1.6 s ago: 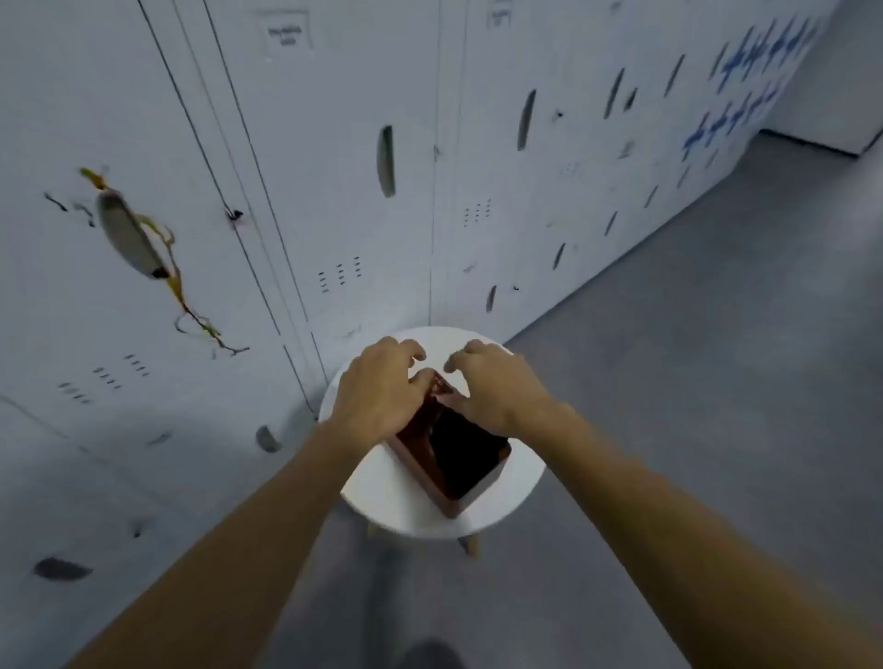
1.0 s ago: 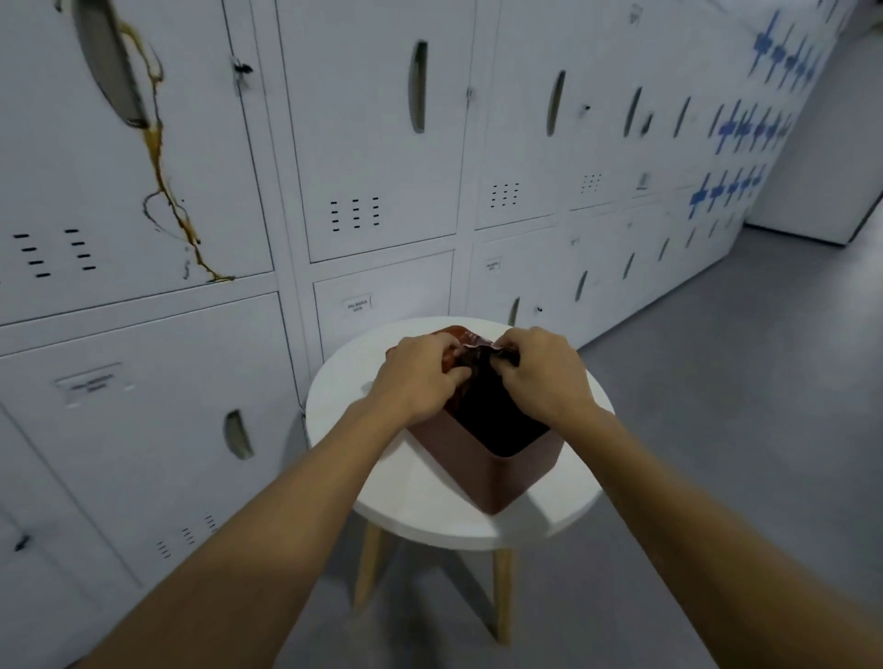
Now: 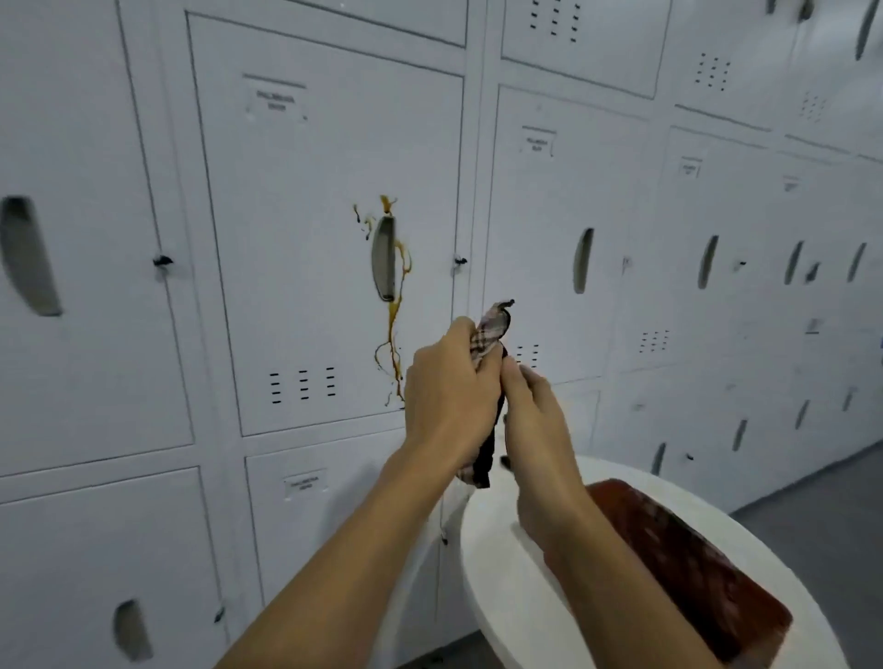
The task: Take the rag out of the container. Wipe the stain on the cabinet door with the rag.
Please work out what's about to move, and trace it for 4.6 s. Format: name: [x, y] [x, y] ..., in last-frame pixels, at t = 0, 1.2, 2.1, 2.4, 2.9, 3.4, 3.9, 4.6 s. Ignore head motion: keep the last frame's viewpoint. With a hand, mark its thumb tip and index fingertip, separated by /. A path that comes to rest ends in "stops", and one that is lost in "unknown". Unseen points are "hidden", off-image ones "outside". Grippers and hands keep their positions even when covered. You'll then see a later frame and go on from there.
black and plaid rag: [487, 386] [378, 279] [379, 292] [353, 189] [382, 266] [380, 244] [383, 282] [374, 297]
left hand: [492, 337]/[482, 359] [278, 240]/[258, 184] stops
right hand: [510, 356]/[505, 358] [370, 303]/[367, 274] [379, 311]/[369, 292] [367, 215]/[364, 167] [395, 273]/[391, 247] [392, 252]/[386, 229] [404, 286]/[402, 259] [380, 297]/[387, 282]

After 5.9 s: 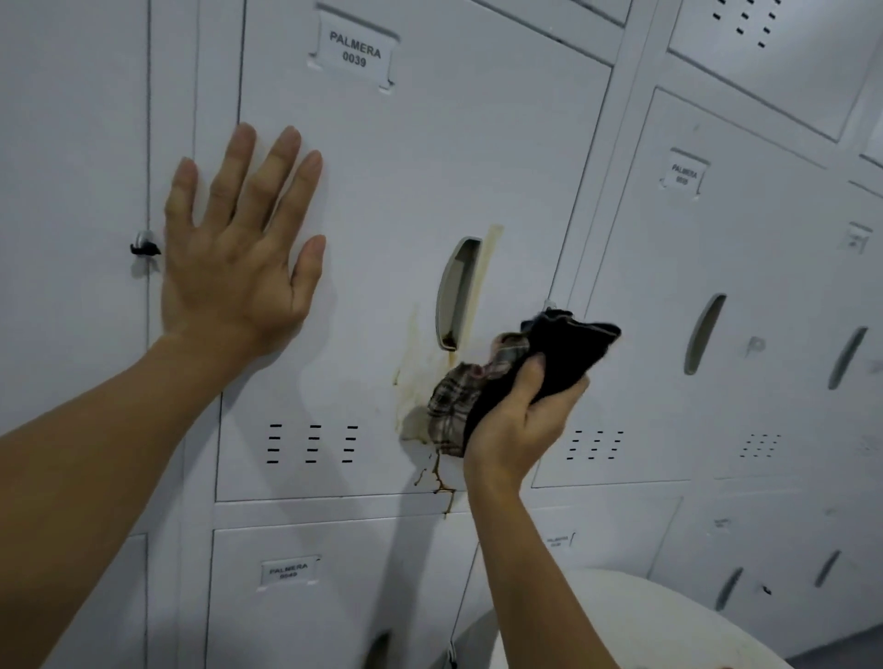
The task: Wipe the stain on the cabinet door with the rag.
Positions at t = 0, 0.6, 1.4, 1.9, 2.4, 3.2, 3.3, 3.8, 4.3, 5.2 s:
black and plaid rag: [513, 372] [424, 364] [430, 365] [421, 390] [448, 365] [458, 227] [452, 250] [427, 335] [441, 246] [394, 331]
left hand: [308, 231]/[295, 146] [312, 233]/[300, 146] [312, 233]/[300, 145] [309, 231]/[296, 143] [445, 417]/[444, 389] [489, 242]/[502, 224] [480, 269]/[501, 249] [457, 364]/[474, 342] [460, 253]/[455, 242] [445, 349]/[438, 334]
right hand: [541, 355]/[549, 342] [429, 354]/[448, 329] [438, 357]/[447, 336] [440, 341]/[450, 333] [445, 343]/[457, 324] [573, 222]/[590, 180] [579, 219]/[595, 175] [566, 221]/[596, 171] stops

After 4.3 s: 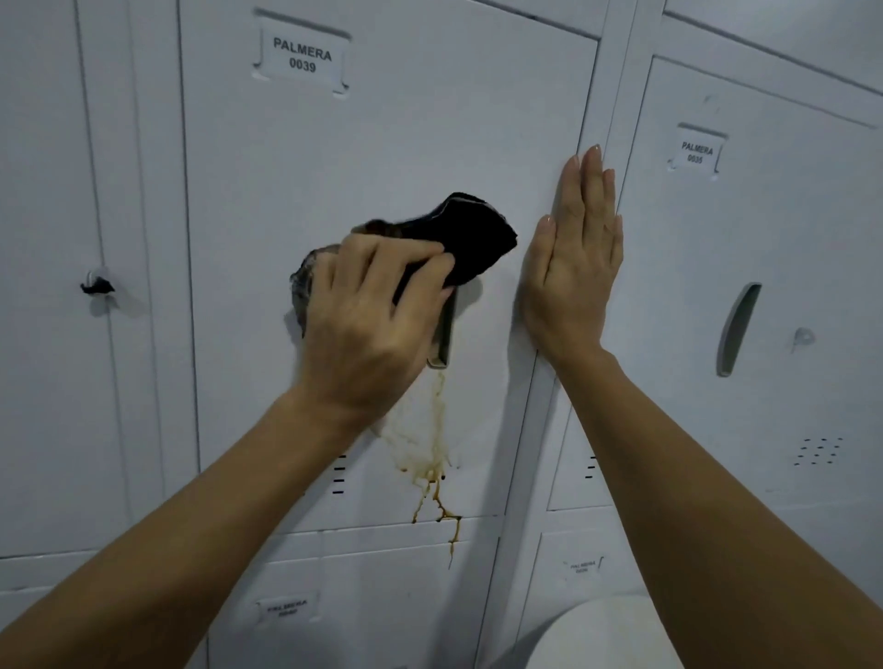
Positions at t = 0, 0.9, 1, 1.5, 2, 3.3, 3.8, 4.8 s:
black and plaid rag: [408, 259] [375, 352] [386, 348] [413, 394] [423, 390] [339, 355] [411, 449] [387, 449]
left hand: [430, 265]/[425, 253] [432, 368]/[423, 352] [415, 359]/[416, 338] [437, 367]/[426, 337] [458, 349]/[429, 350] [362, 339]/[377, 312] [455, 438]/[464, 428] [430, 445]/[433, 449]

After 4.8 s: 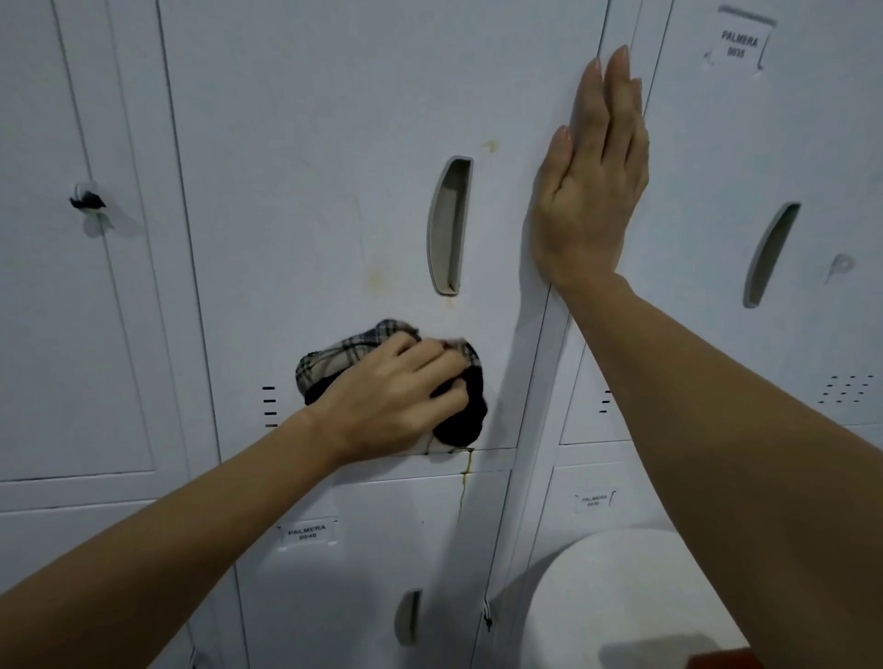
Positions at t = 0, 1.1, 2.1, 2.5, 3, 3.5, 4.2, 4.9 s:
black and plaid rag: [397, 379] [349, 308] [435, 406] [435, 450] [397, 424] [377, 329] [394, 269] [347, 192]
left hand: [440, 374]/[444, 380] [348, 271]/[356, 266] [477, 442]/[481, 396] [450, 484]/[484, 461] [426, 474]/[424, 476] [420, 356]/[434, 338] [452, 277]/[433, 246] [401, 193]/[398, 171]
right hand: [581, 130]/[614, 67] [579, 128]/[612, 64] [582, 138]/[607, 85] [580, 133]/[609, 91] [580, 135]/[608, 81] [583, 130]/[613, 66] stops

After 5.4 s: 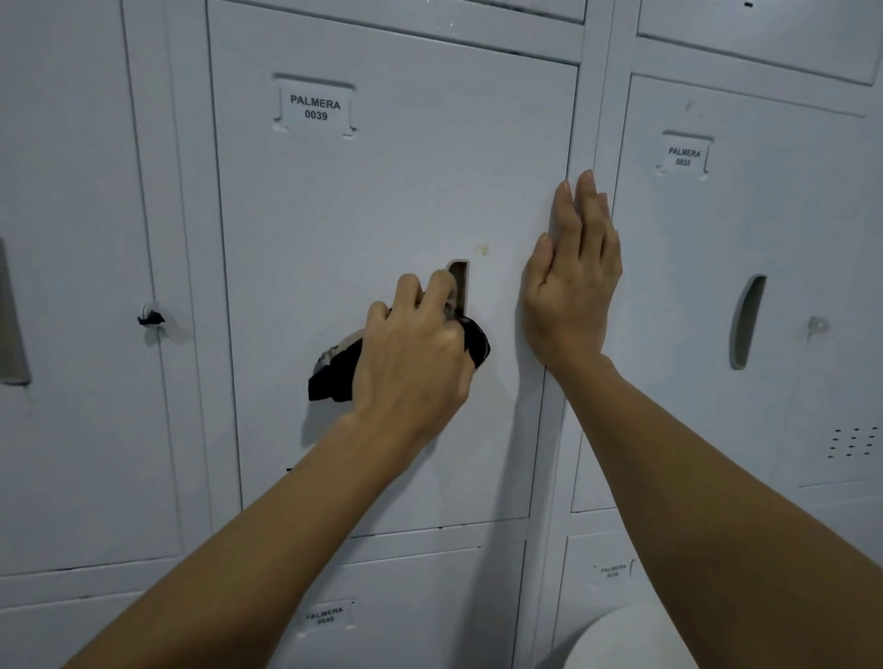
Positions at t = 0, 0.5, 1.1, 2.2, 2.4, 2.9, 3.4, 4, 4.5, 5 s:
black and plaid rag: [400, 356] [375, 307] [396, 343] [391, 528] [413, 510] [480, 494] [469, 438] [456, 503] [469, 449] [457, 451]
left hand: [442, 360]/[427, 361] [426, 270]/[406, 273] [455, 343]/[442, 340] [425, 421]/[400, 437] [451, 407]/[410, 409] [444, 398]/[432, 399] [368, 346]/[345, 252] stops
right hand: [555, 237]/[576, 186] [557, 239]/[577, 186] [556, 237]/[576, 189] [483, 352]/[481, 379] [449, 407]/[431, 451] [523, 384]/[497, 396] [455, 358]/[462, 366] [452, 375]/[472, 377] [465, 351]/[465, 370] [459, 358]/[462, 359]

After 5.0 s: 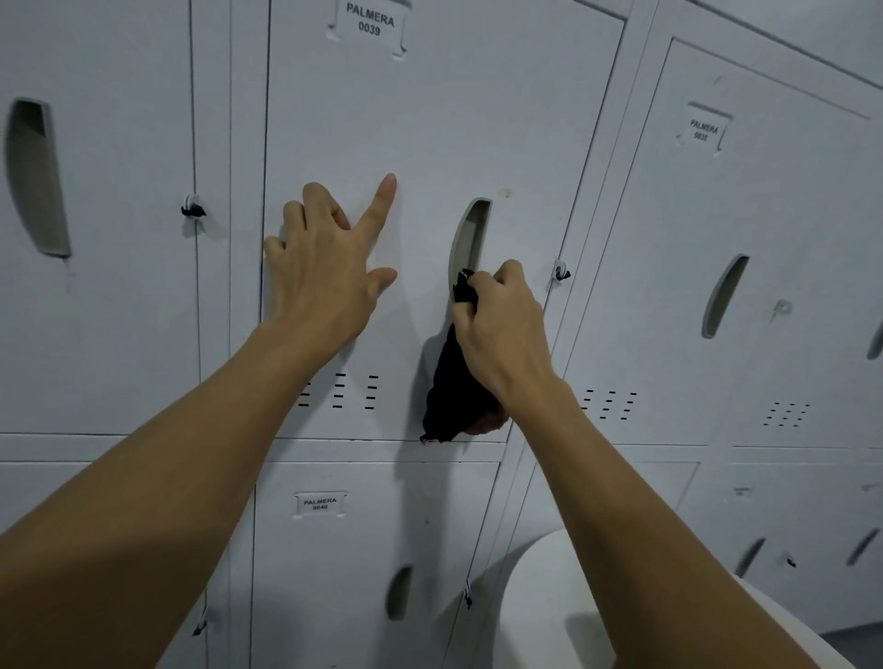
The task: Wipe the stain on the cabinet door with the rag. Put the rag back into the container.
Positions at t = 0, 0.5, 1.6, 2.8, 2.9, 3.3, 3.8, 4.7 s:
black and plaid rag: [458, 372] [477, 375] [448, 396] [459, 336] [438, 337] [433, 475] [438, 422] outside
left hand: [389, 266]/[379, 173] [389, 267]/[380, 172] [389, 268]/[378, 175] [393, 264]/[381, 171] [389, 258]/[381, 172] [359, 237]/[383, 169] [408, 247]/[393, 195] [802, 629]/[832, 579]
right hand: [471, 290]/[472, 293] [482, 319]/[474, 299] [491, 331]/[491, 315] [470, 268]/[468, 250] [444, 273]/[442, 250] [400, 411]/[387, 408] [446, 331]/[447, 321] outside

